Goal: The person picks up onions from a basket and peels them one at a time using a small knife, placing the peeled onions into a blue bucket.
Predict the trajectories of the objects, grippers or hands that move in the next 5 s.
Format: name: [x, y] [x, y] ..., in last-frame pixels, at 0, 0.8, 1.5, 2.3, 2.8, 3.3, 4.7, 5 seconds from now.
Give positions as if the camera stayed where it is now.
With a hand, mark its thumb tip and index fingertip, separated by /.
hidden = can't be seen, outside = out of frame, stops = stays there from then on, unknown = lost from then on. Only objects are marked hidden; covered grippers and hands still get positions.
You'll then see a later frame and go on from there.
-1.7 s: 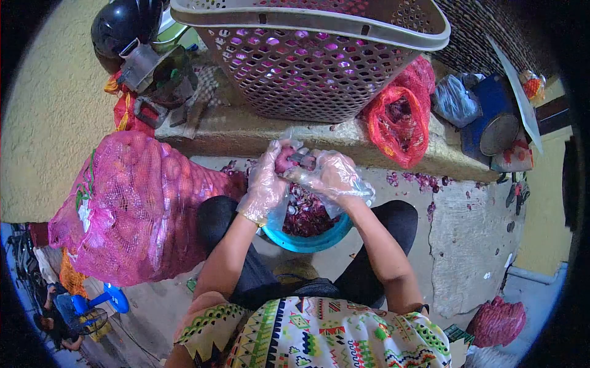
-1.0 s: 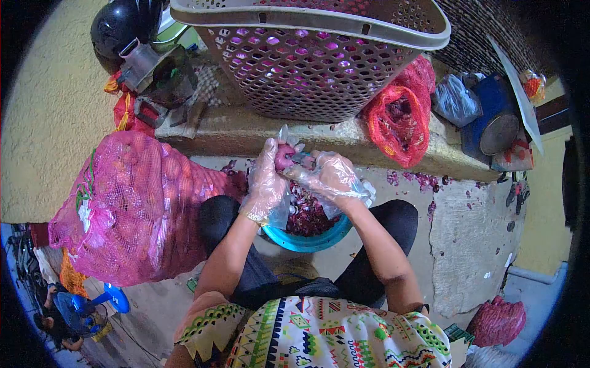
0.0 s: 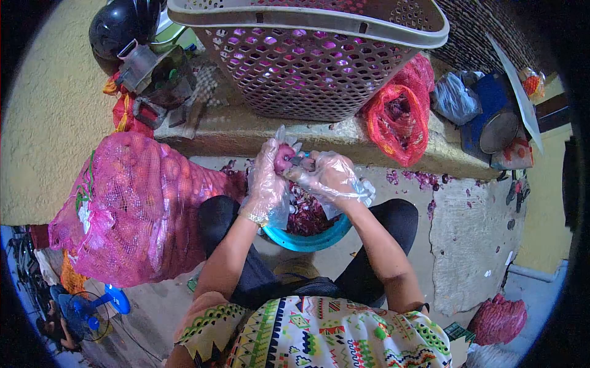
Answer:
right hand: [290, 175]/[307, 166] [291, 170]/[305, 178] [291, 178]/[313, 165] [291, 176]/[313, 174] [292, 175]/[313, 163] [286, 177]/[310, 164] [290, 177]/[312, 165] [290, 176]/[313, 169]

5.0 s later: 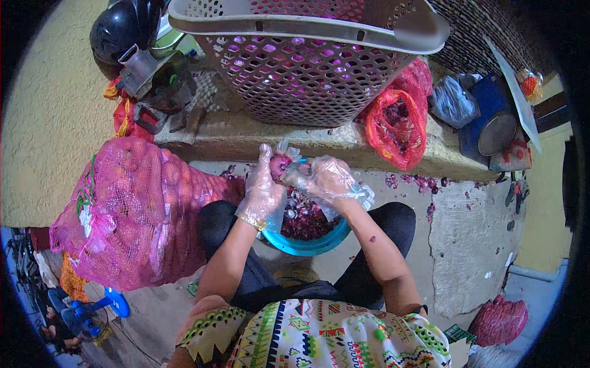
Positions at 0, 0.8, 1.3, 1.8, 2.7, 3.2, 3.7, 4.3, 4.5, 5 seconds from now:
right hand: [289, 182]/[312, 175] [289, 180]/[311, 176] [289, 187]/[310, 177] [290, 183]/[312, 171] [289, 180]/[308, 175] [288, 178]/[308, 181] [287, 195]/[312, 185] [293, 187]/[312, 166] stops

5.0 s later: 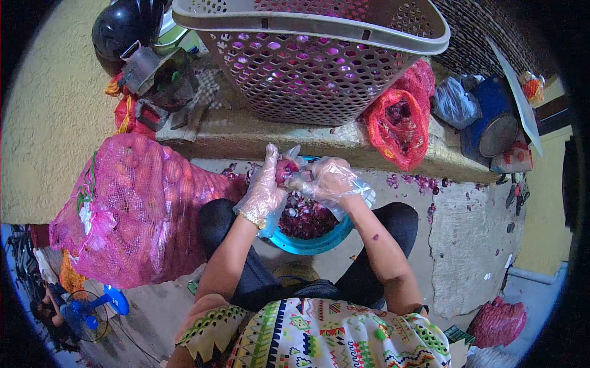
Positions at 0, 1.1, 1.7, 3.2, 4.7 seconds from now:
red onion: [286, 171] [279, 168] [284, 167] [280, 166] [269, 162]
left hand: [269, 145]/[293, 154] [269, 147]/[280, 148] [269, 147]/[283, 152] [265, 145]/[279, 151] [255, 145]/[267, 147]
right hand: [292, 187]/[312, 178] [294, 189]/[312, 176] [292, 182]/[313, 169] [291, 188]/[311, 172] [294, 197]/[323, 190]

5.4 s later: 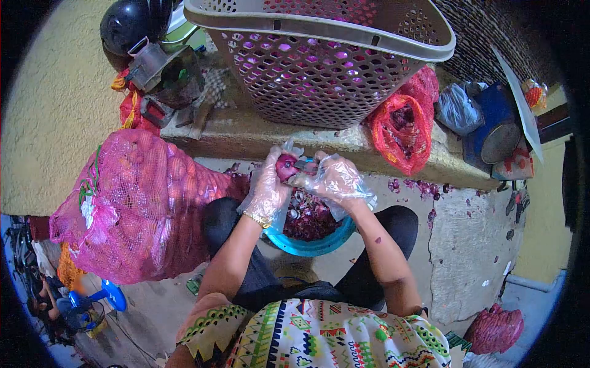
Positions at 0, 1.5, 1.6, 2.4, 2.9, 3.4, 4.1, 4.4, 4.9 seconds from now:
red onion: [287, 167] [271, 154] [274, 155] [292, 157] [290, 157] [290, 158] [291, 158] [289, 154] [284, 152]
small knife: [307, 167] [330, 149] [331, 154] [311, 157] [309, 158] [308, 158] [309, 168] [304, 173] [308, 166]
left hand: [275, 148]/[284, 153] [263, 135]/[275, 130] [267, 138]/[278, 129] [281, 134]/[293, 143] [280, 135]/[293, 141] [277, 136]/[291, 143] [278, 134]/[297, 139] [280, 136]/[294, 141] [277, 136]/[282, 135]
right hand: [297, 181]/[318, 166] [320, 161]/[339, 168] [316, 165]/[337, 170] [296, 172]/[322, 161] [295, 172]/[320, 165] [295, 173]/[322, 168] [296, 177]/[322, 175] [301, 190]/[319, 180] [300, 197]/[326, 186]

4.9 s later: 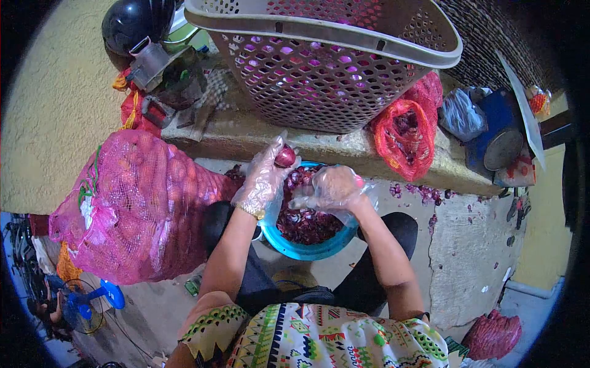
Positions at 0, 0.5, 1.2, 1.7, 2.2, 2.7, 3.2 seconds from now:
red onion: [285, 156] [294, 162] [298, 165] [288, 163] [294, 164] [294, 161] [289, 160]
small knife: [309, 172] [313, 164] [315, 170] [303, 184] [310, 163] [310, 167] [311, 171]
left hand: [278, 140]/[284, 139] [282, 140]/[301, 144] [291, 142]/[308, 152] [279, 139]/[295, 151] [281, 140]/[298, 150] [277, 140]/[299, 148] [273, 140]/[290, 147]
right hand: [301, 202]/[327, 191] [300, 182]/[321, 166] [299, 185]/[321, 171] [299, 195]/[319, 185] [296, 179]/[319, 167] [294, 182]/[319, 173] [296, 186]/[318, 174]

